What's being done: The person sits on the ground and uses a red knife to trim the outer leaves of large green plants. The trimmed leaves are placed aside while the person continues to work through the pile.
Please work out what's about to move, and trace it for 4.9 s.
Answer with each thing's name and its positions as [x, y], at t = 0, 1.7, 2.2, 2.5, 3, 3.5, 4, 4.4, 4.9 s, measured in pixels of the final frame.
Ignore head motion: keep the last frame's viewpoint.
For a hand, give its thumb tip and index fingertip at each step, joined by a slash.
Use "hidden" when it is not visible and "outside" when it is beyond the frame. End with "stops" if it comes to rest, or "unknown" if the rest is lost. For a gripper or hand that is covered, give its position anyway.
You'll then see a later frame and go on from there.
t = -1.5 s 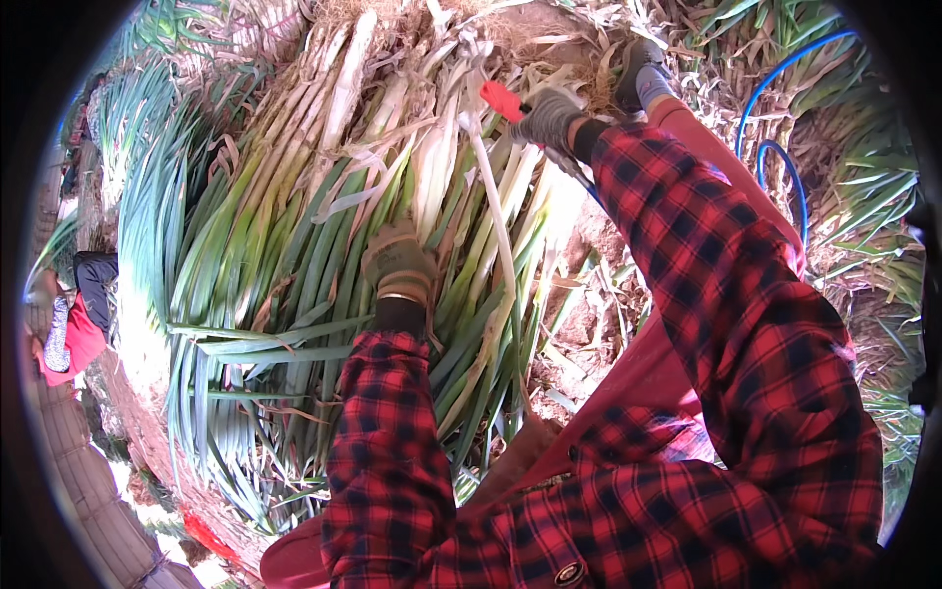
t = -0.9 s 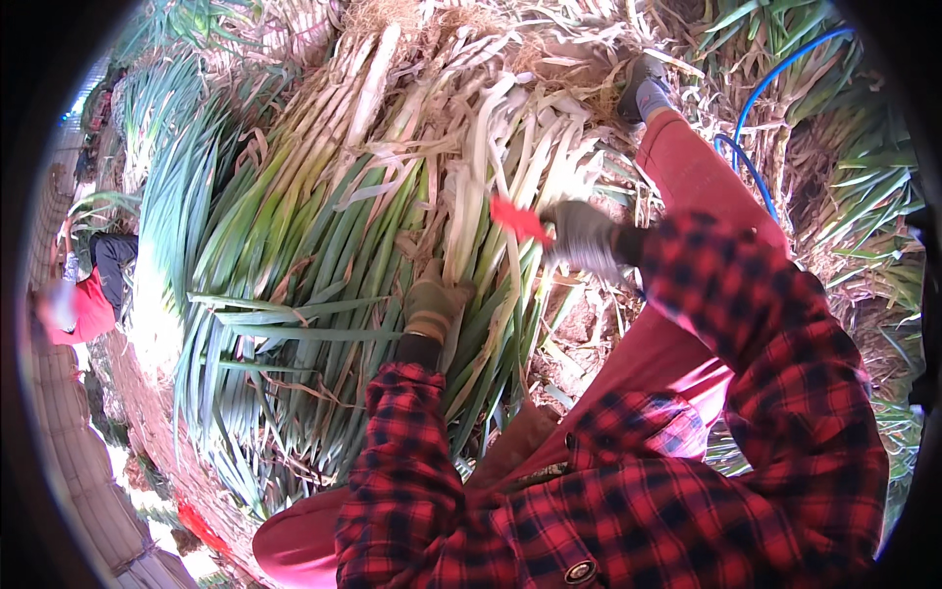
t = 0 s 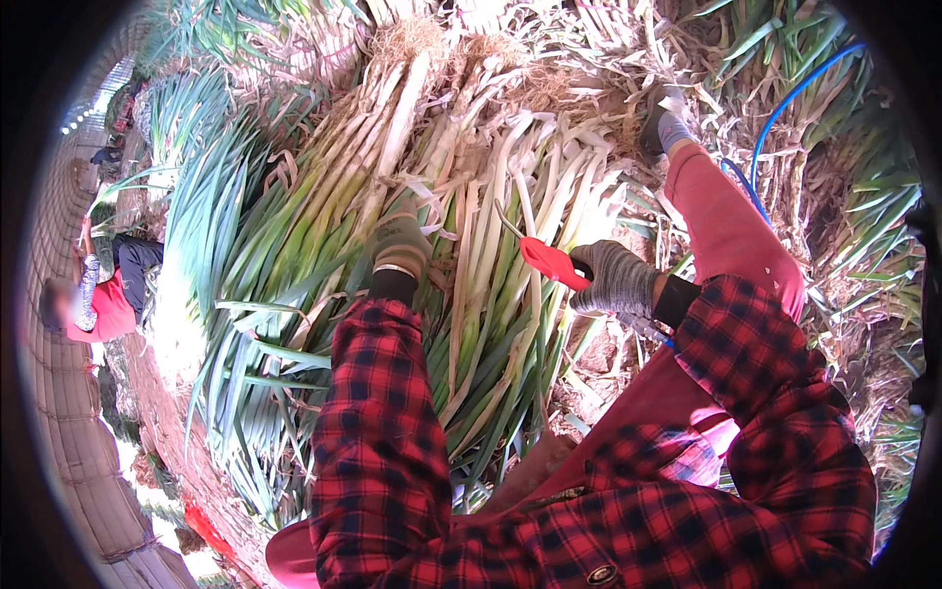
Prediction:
red air blow gun with blue hose: [553, 264] [533, 341] [533, 218] [534, 171] [495, 279] [510, 168] [530, 177] [543, 261] [528, 276]
large green onion: [417, 199] [461, 276] [463, 263] [467, 263] [476, 239] stops
large green onion: hidden hidden hidden hidden [422, 235] [439, 212] [460, 247] [458, 284] hidden
thick white-stemmed green onion: [384, 169] [384, 169] [384, 169] [384, 169] [384, 169] [384, 169] [384, 169] [384, 169] [396, 240]
left hand: [419, 240]/[409, 209] [470, 318]/[442, 278] [475, 316]/[446, 274] [475, 318]/[446, 279] [468, 290]/[447, 269] [448, 248]/[415, 228] [457, 288]/[439, 294] [484, 328]/[464, 328] [374, 308]/[348, 299]
right hand: [578, 301]/[576, 275] [570, 352]/[560, 325] [555, 250]/[564, 229] [551, 204]/[561, 184] [528, 308]/[524, 281] [526, 197]/[541, 181] [549, 210]/[559, 193] [566, 301]/[562, 268] [554, 314]/[553, 287]

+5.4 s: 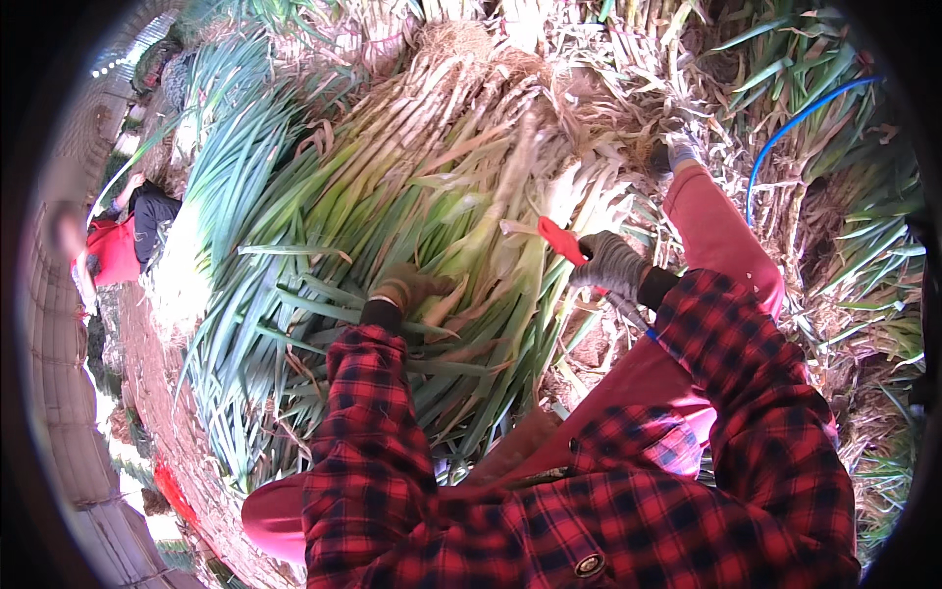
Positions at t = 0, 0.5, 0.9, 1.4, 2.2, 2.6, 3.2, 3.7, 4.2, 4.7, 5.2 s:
red air blow gun with blue hose: [562, 241] [552, 246] [544, 182] [555, 182] [544, 242] [547, 237] [528, 282] [534, 172] [535, 209] [521, 197] [535, 133]
thick white-stemmed green onion: [473, 247] [477, 248] [480, 239] [474, 245] [496, 265] stops
slender green onion: hidden hidden hidden hidden [459, 188] [462, 217] [461, 245] [472, 238] [470, 243] [488, 245] [489, 248]
left hand: [441, 283]/[413, 276] [441, 299]/[412, 277] [443, 299]/[421, 289] [447, 295]/[423, 282] [458, 208]/[440, 188] [462, 268]/[449, 241] [458, 275]/[446, 250] [460, 275]/[447, 248] [462, 275]/[449, 249] [473, 283]/[462, 267] [473, 286]/[461, 270]
right hand: [570, 284]/[571, 264] [561, 280]/[565, 263] [553, 212]/[568, 200] [563, 220]/[576, 206] [558, 281]/[564, 261] [560, 276]/[567, 256] [553, 301]/[556, 282] [546, 201]/[561, 188] [547, 243]/[558, 230] [534, 235]/[544, 222] [543, 166]/[554, 157]

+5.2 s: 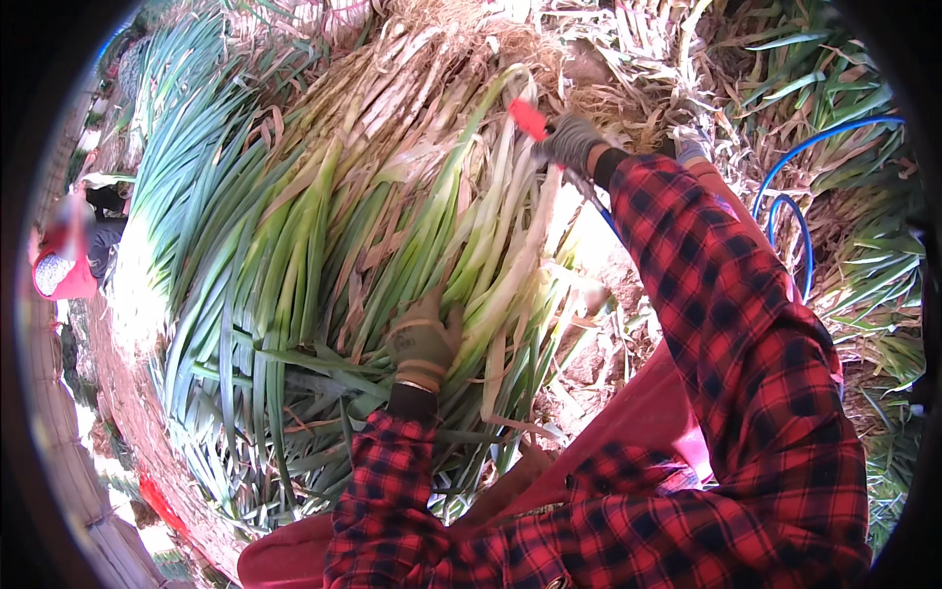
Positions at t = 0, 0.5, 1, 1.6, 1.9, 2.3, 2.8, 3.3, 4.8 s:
red air blow gun with blue hose: [528, 121] [533, 156] [516, 307] [495, 354] [483, 310] [471, 271] [476, 147] [501, 148] [486, 313]
large green onion: hidden hidden [326, 190] [409, 266] [408, 268] [414, 265] [416, 270] [421, 269] [436, 284]
left hand: [456, 306]/[441, 286] [455, 300]/[442, 278] [325, 255]/[296, 229] [415, 322]/[384, 302] [421, 325]/[384, 303] [426, 324]/[389, 301] [425, 323]/[391, 303] [428, 318]/[394, 297] [389, 353]/[376, 314]
right hand: [537, 160]/[550, 149] [540, 201]/[555, 185] [548, 353]/[546, 316] [530, 383]/[530, 352] [511, 357]/[514, 326] [497, 306]/[507, 278] [489, 188]/[516, 166] [510, 195]/[523, 178] [504, 367]/[507, 342]

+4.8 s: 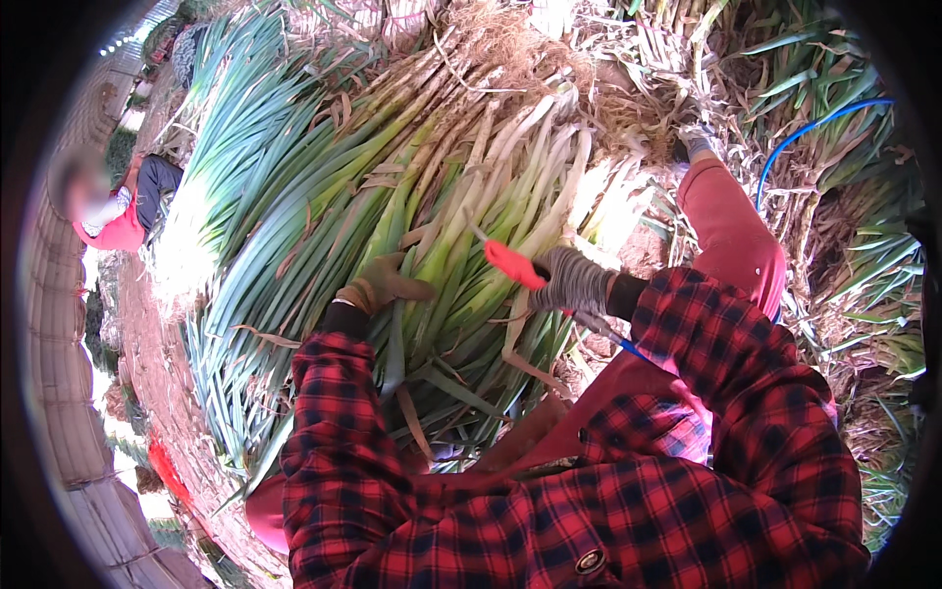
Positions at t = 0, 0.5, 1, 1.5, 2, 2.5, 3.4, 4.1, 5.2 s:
red air blow gun with blue hose: [515, 265] [523, 209] [525, 187] [508, 280] [470, 332] [500, 232] [523, 166] [499, 162] [503, 264]
large green onion: [437, 243] [453, 229] [436, 237] [421, 245] [402, 256] [418, 247] [436, 235] [436, 235] hidden
large green onion: [395, 214] [395, 214] [395, 214] [395, 214] [395, 214] [385, 222] [388, 213] [394, 210] [430, 249]
left hand: [427, 296]/[419, 268] [430, 295]/[418, 265] [423, 297]/[401, 266] [402, 292]/[384, 270] [378, 279]/[377, 281] [403, 289]/[393, 281] [417, 270]/[406, 268] [394, 258]/[374, 229] [438, 293]/[406, 276]
right hand: [528, 312]/[532, 294] [537, 240]/[547, 233] [536, 222]/[550, 219] [524, 329]/[533, 311] [503, 357]/[503, 329] [518, 268]/[530, 256] [524, 202]/[547, 194] [503, 198]/[521, 192] [517, 308]/[527, 286]

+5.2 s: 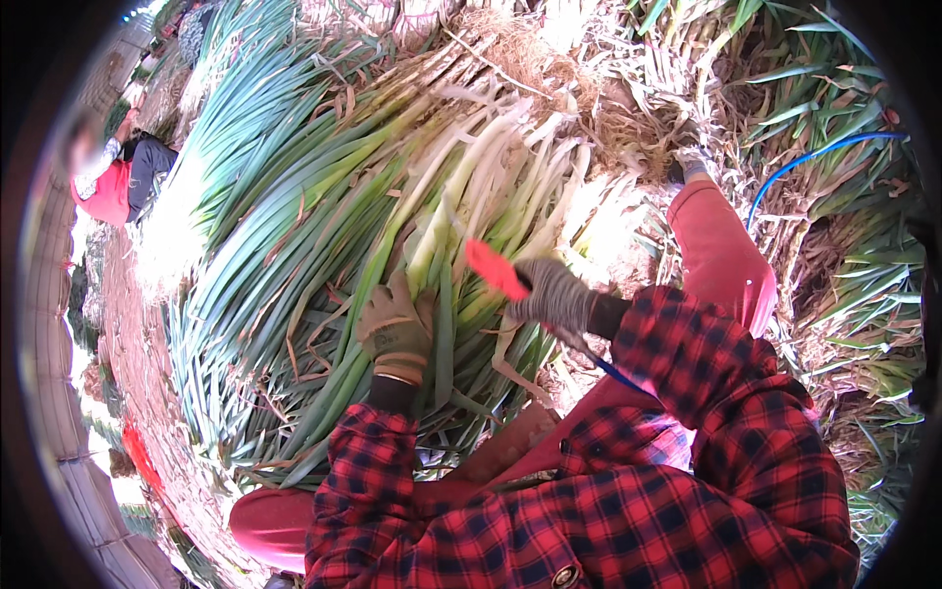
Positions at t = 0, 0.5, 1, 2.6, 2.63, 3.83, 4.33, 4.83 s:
red air blow gun with blue hose: [496, 271] [524, 219] [518, 177] [528, 243] [525, 245] [523, 242] [515, 284] [504, 196]
large green onion: [427, 250] [438, 241] [426, 239] [468, 239] stops
large green onion: hidden hidden hidden hidden hidden [387, 148] [432, 225] [427, 228]
left hand: [428, 295]/[398, 276] [425, 296]/[398, 274] [419, 290]/[389, 272] [406, 207]/[383, 191] [393, 202]/[371, 186] [357, 185]/[350, 169] [423, 265]/[409, 255] [418, 273]/[406, 268]
right hand: [507, 316]/[518, 295] [523, 263]/[533, 256] [525, 213]/[536, 208] [545, 286]/[543, 261] [543, 288]/[540, 262] [537, 285]/[541, 263] [538, 320]/[543, 304] [514, 230]/[524, 222]

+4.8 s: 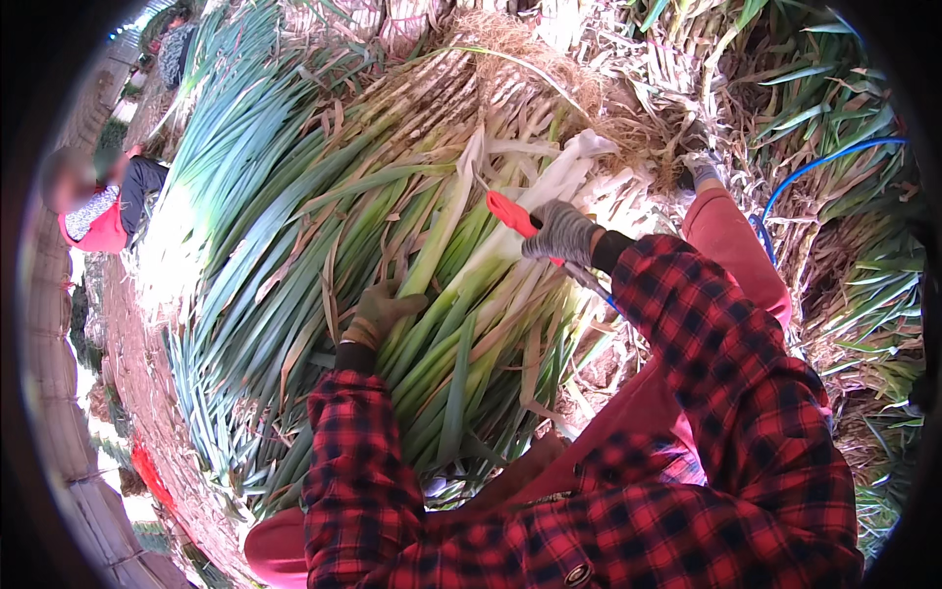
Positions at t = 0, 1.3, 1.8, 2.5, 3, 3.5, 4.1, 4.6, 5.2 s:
red air blow gun with blue hose: [512, 215] [540, 284] [537, 262] [507, 323] [514, 297] [497, 315] [507, 243] [531, 192] [534, 218]
large green onion: [431, 253] [452, 259] [452, 259] hidden hidden hidden hidden hidden hidden
large green onion: hidden [380, 196] [385, 175] [435, 248] [436, 250] [426, 249] [431, 254] [442, 261] [435, 256]
left hand: [425, 301]/[411, 293] [383, 223]/[360, 203] [380, 235]/[361, 217] [422, 285]/[408, 265] [423, 296]/[393, 268] [408, 304]/[378, 285] [416, 306]/[387, 286] [427, 311]/[396, 294] [399, 222]/[386, 198]
right hand: [524, 252]/[534, 242] [559, 332]/[554, 295] [556, 311]/[561, 288] [530, 361]/[534, 337] [528, 354]/[535, 334] [516, 351]/[518, 325] [520, 280]/[534, 269] [532, 224]/[543, 225] [538, 258]/[548, 251]

